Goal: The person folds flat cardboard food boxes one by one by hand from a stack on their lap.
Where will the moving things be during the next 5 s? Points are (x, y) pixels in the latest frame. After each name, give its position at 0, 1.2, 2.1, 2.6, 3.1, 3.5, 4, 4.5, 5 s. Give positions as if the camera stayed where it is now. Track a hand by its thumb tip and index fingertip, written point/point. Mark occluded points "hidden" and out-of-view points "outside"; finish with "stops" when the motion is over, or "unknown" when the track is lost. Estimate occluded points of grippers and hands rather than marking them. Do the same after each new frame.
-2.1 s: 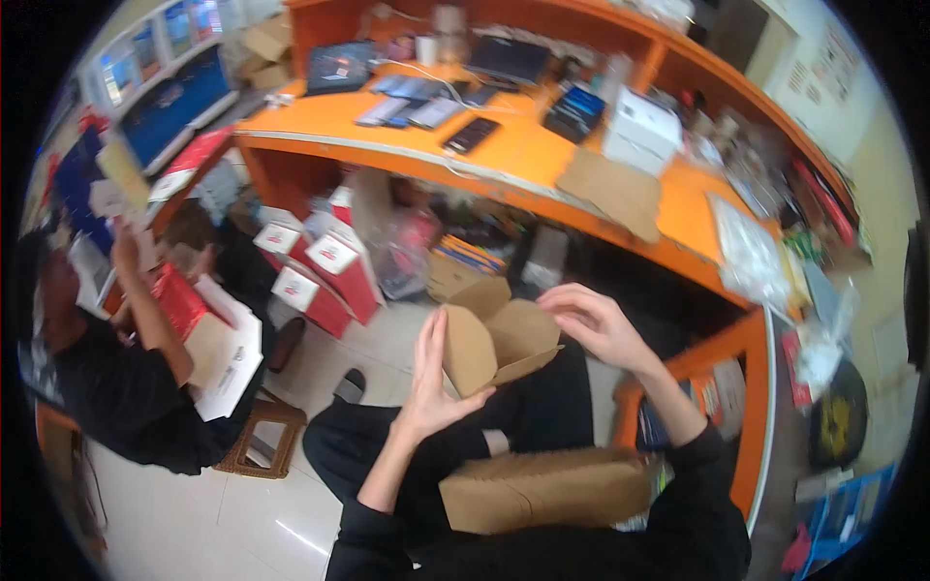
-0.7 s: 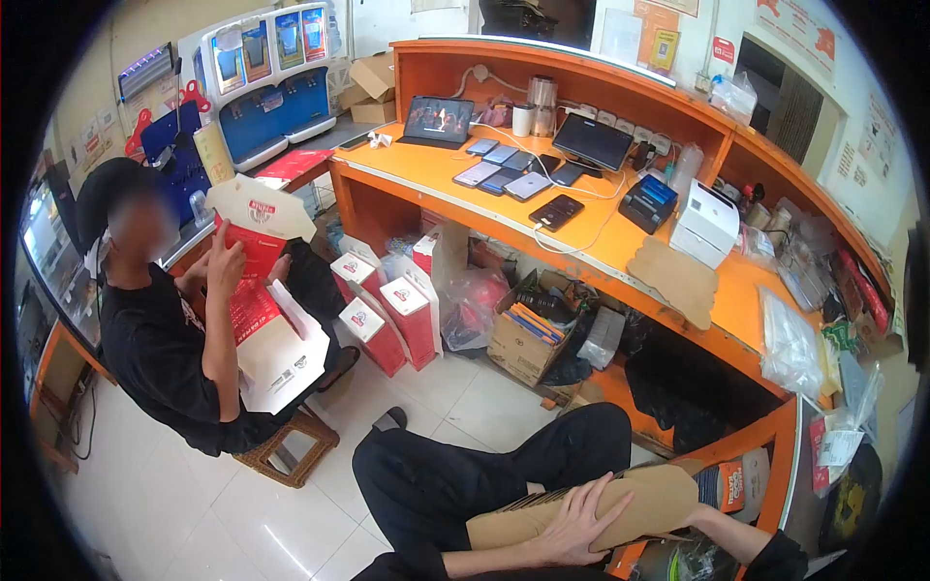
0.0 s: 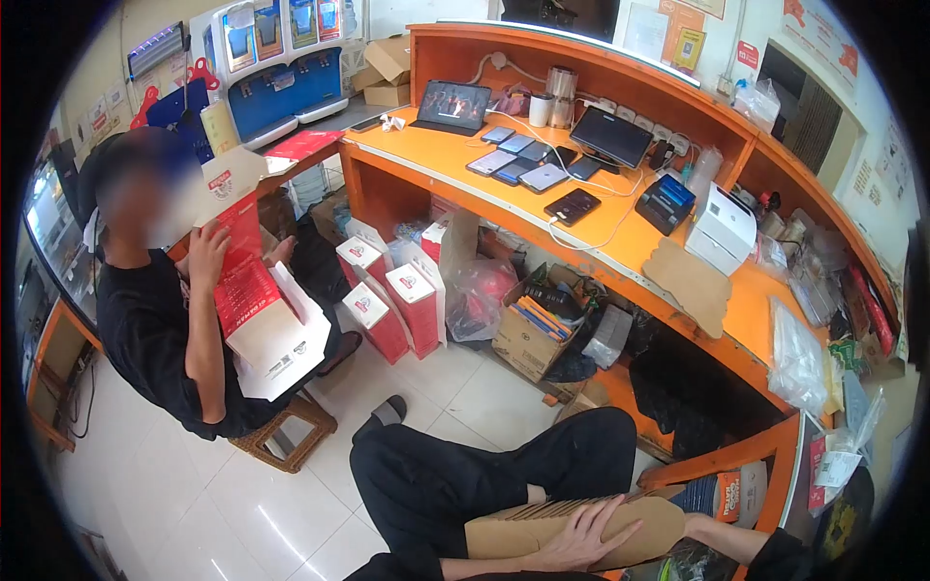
brown cardboard box blank: (687, 285) (687, 285) (689, 281) (683, 276) (536, 392) (515, 378) (540, 427) (504, 386) (511, 403)
left hand: (612, 542)/(638, 513) (616, 531)/(643, 501) (612, 538)/(643, 517) (608, 536)/(636, 514) (496, 361)/(463, 327) (548, 395)/(543, 349) (542, 408)/(548, 388) (454, 369)/(462, 365) (534, 412)/(533, 373)
right hand: (609, 533)/(594, 508) (606, 543)/(588, 530) (686, 314)/(688, 309) (710, 281)/(709, 272) (569, 398)/(565, 392) (559, 398)/(545, 386) (551, 400)/(550, 395) (536, 414)/(533, 410) (532, 403)/(533, 399)

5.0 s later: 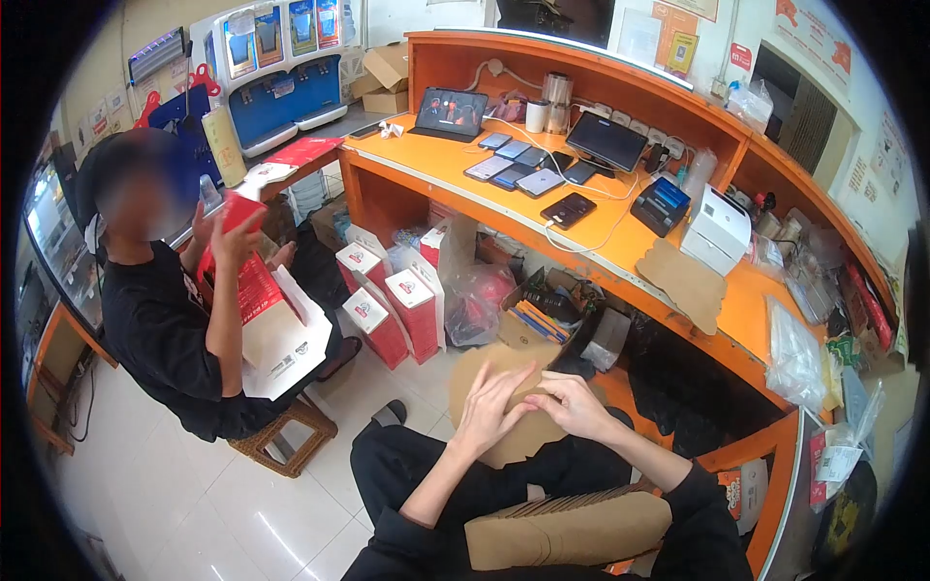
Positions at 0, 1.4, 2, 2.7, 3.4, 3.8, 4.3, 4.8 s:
brown cardboard box blank: (509, 399) (499, 394) (514, 411) (491, 371) (519, 402) (528, 406) (529, 414) (532, 416)
left hand: (531, 409)/(530, 370) (456, 374)/(466, 375) (532, 410)/(522, 380) (441, 379)/(457, 377) (519, 402)/(521, 384) (527, 406)/(523, 383) (529, 416)/(532, 396) (525, 410)/(530, 390)
right hand: (529, 399)/(531, 396) (540, 397)/(559, 362) (529, 400)/(530, 401) (520, 400)/(527, 383) (547, 378)/(538, 361) (570, 396)/(539, 389) (568, 413)/(547, 399) (572, 411)/(554, 392)

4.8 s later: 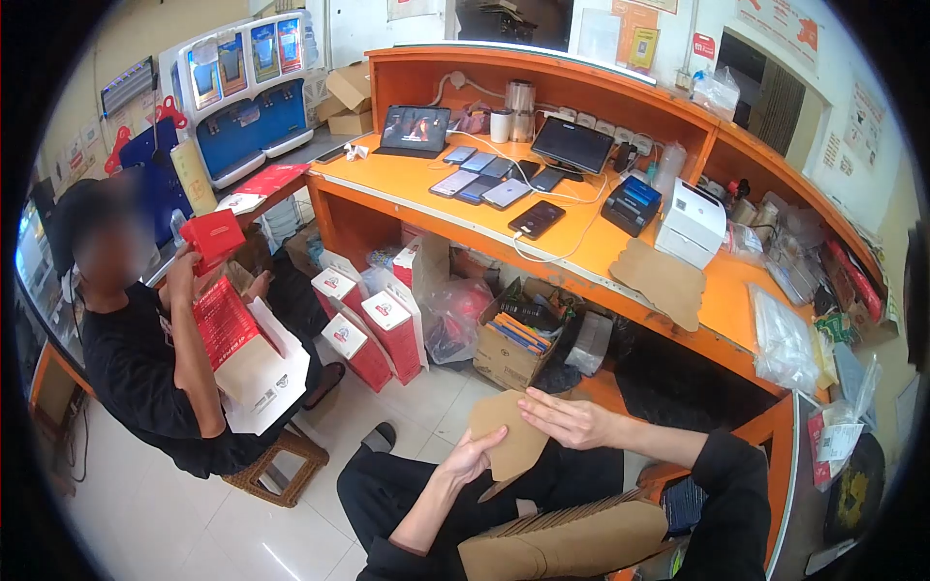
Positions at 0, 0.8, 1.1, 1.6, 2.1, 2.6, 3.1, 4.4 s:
brown cardboard box blank: (510, 436) (507, 443) (503, 443) (483, 408) (481, 395) (489, 407) (506, 419) (491, 408)
left hand: (503, 430)/(508, 408) (504, 439)/(511, 420) (495, 427)/(498, 412) (479, 419)/(483, 396) (487, 427)/(488, 416) (489, 430)/(496, 420) (523, 452)/(527, 440) (502, 437)/(502, 418)
right hand: (551, 427)/(530, 409) (531, 415)/(522, 411) (523, 405)/(519, 402) (507, 450)/(494, 438) (527, 422)/(534, 417) (526, 429)/(540, 423) (535, 417)/(524, 384) (539, 434)/(550, 431)

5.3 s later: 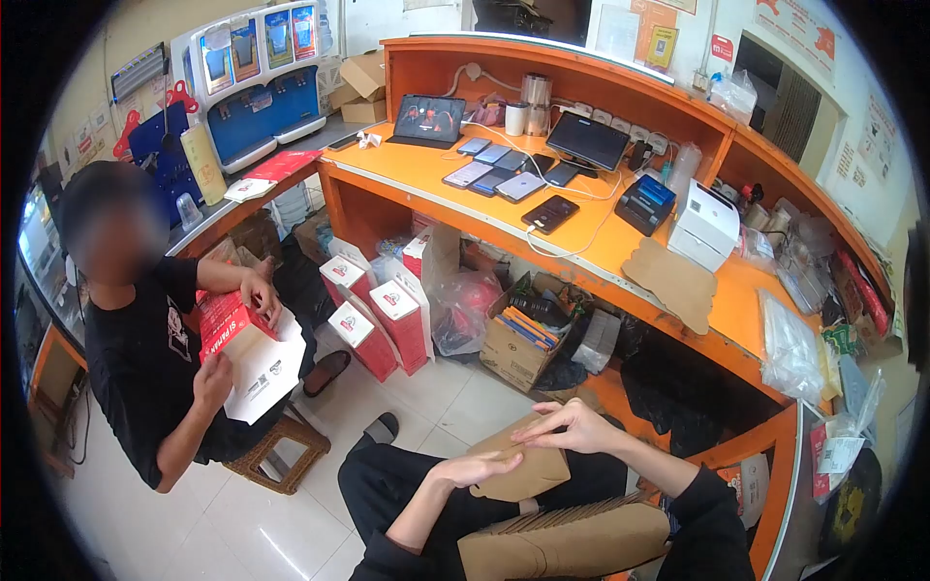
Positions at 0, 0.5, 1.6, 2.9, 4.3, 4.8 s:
stack of folded brown cardboard boxes: (562, 542) (562, 542) (562, 542) (610, 526) (588, 546) (570, 546)
brown cardboard box blank: (520, 459) (528, 439) (542, 450) (701, 470) (680, 527) (656, 536)
left hand: (525, 452)/(525, 449) (521, 436)/(525, 419) (537, 450)/(544, 433) (651, 512)/(706, 452) outside/(639, 525) (616, 580)/(636, 525)
right hand: (535, 446)/(519, 435) (560, 425)/(536, 417) (570, 439)/(550, 404) (668, 483)/(669, 443) (662, 556)/(642, 524) (626, 564)/(605, 534)

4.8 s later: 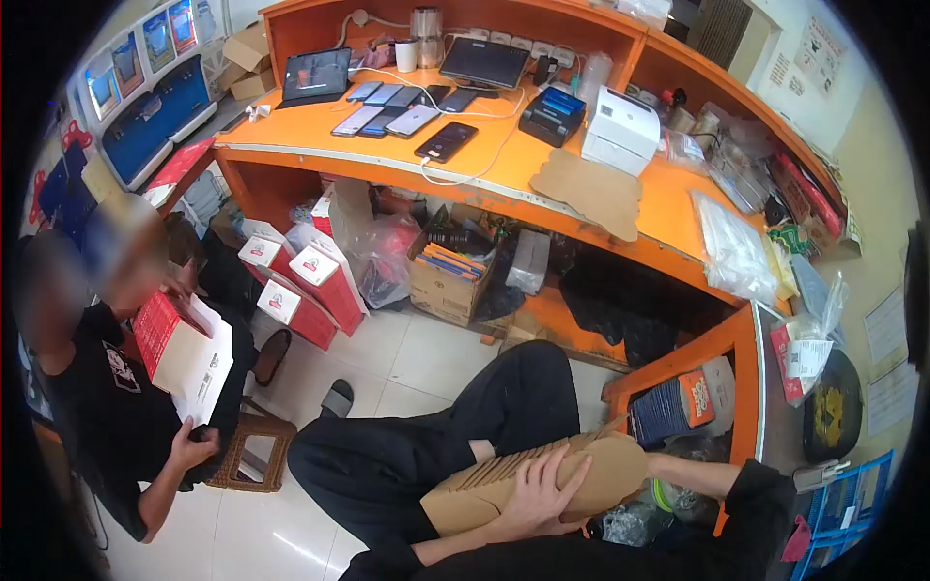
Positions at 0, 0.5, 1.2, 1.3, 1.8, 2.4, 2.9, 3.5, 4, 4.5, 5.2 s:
stack of folded brown cardboard boxes: (530, 487) (530, 482) (562, 474) (555, 482) (550, 484) (531, 489) stops
brown cardboard box blank: (587, 192) (587, 192) (588, 187) (588, 188) (588, 185) (504, 231) (486, 415) (412, 352) (393, 341) (457, 412) (405, 340)
left hand: (585, 519)/(589, 460) (583, 512)/(587, 454) (616, 463)/(638, 451) (606, 473)/(645, 456) (625, 473)/(615, 460) (548, 336)/(547, 280) (485, 350)/(486, 335) (364, 348)/(380, 347) (468, 367)/(444, 302) (461, 372)/(459, 362) (352, 353)/(362, 333)
right hand: (592, 499)/(562, 470) (641, 425)/(621, 425) (595, 229)/(594, 221) (597, 230)/(596, 222) (597, 219)/(600, 216) (590, 244)/(581, 242) (491, 331)/(502, 321) (437, 336)/(442, 283) (453, 347)/(447, 346) (468, 355)/(468, 347) (446, 362)/(447, 329)

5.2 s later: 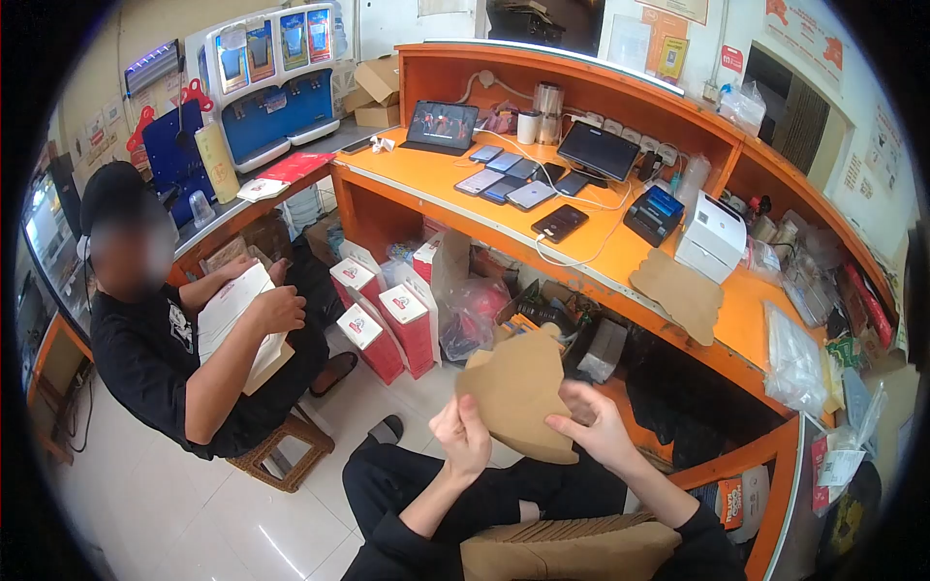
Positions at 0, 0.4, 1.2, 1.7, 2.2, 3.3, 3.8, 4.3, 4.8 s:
brown cardboard box blank: (517, 394) (519, 394) (532, 425) (527, 466) (535, 440) (527, 398) (550, 440) (527, 383) (540, 458)
left hand: (469, 394)/(480, 379) (556, 421)/(553, 368) (551, 418)/(555, 373) (546, 430)/(553, 413) (555, 435)/(566, 408) (556, 431)/(553, 370) (534, 417)/(533, 408) (525, 398)/(515, 363) (546, 427)/(550, 407)
right hand: (547, 420)/(551, 393) (557, 415)/(556, 410) (565, 418)/(554, 402) (559, 422)/(562, 414) (569, 436)/(559, 424) (561, 427)/(551, 422) (561, 413)/(591, 380) (559, 414)/(551, 405) (559, 413)/(571, 405)

